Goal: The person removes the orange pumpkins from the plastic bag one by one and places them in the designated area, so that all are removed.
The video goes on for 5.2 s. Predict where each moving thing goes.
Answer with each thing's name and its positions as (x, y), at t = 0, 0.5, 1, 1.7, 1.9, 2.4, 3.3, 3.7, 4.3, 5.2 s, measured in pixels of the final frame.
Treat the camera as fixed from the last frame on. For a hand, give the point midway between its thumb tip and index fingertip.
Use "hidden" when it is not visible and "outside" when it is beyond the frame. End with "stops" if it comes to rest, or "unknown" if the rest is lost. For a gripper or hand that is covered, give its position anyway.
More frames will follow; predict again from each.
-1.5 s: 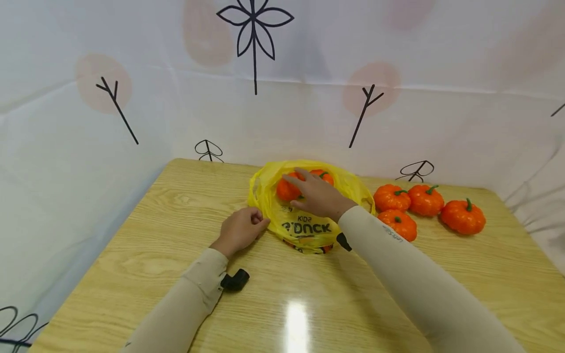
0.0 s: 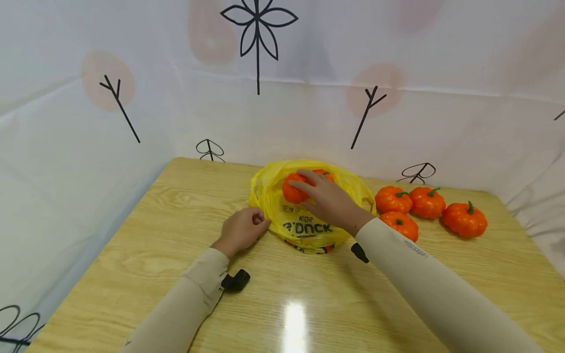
small orange pumpkin: (297, 188) (320, 196) (343, 201) (391, 204) (403, 206) (424, 207) (436, 219) (438, 226) stops
right hand: (304, 197) (327, 202) (353, 206) (404, 207) (417, 206) (440, 204) (458, 216) (461, 221) unknown

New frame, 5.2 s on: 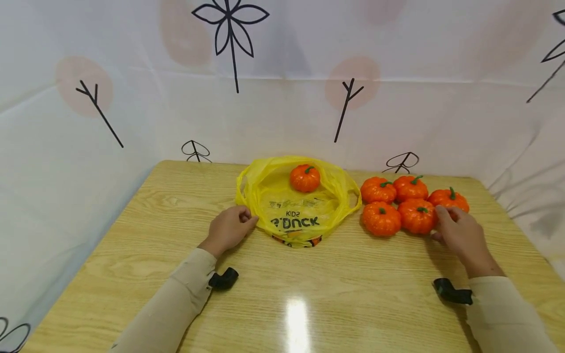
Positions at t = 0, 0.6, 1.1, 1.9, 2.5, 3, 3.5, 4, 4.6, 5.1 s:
right hand: (450, 208) (453, 199) (419, 199) (389, 198) (369, 188) (359, 186) (353, 184) (346, 183) (340, 180) (333, 179)

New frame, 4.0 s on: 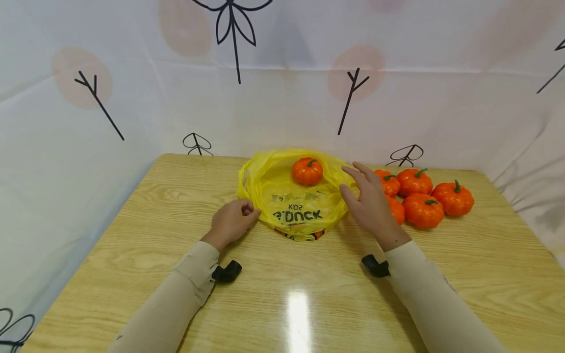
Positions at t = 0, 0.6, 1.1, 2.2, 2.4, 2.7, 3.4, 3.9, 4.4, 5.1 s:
small orange pumpkin: (307, 172) (307, 172) (307, 172) (306, 172) (305, 172) (305, 172) (303, 173) (302, 176) (305, 177) (317, 195)
right hand: (350, 177) (344, 174) (336, 172) (314, 174) (315, 172) (315, 171) (311, 173) (310, 176) (310, 178) (324, 200)

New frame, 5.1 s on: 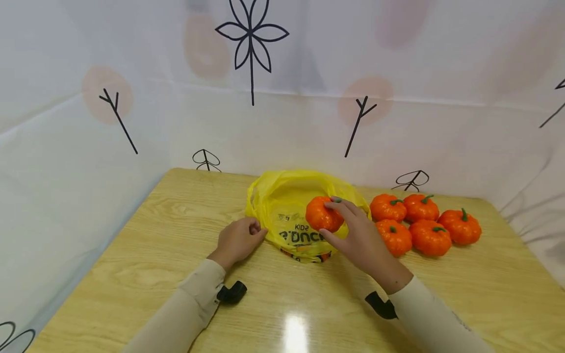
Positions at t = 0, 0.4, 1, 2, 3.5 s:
small orange pumpkin: (325, 214) (338, 226) (350, 235) (369, 250) (367, 254)
right hand: (332, 219) (345, 234) (358, 243) (376, 260) (375, 260)

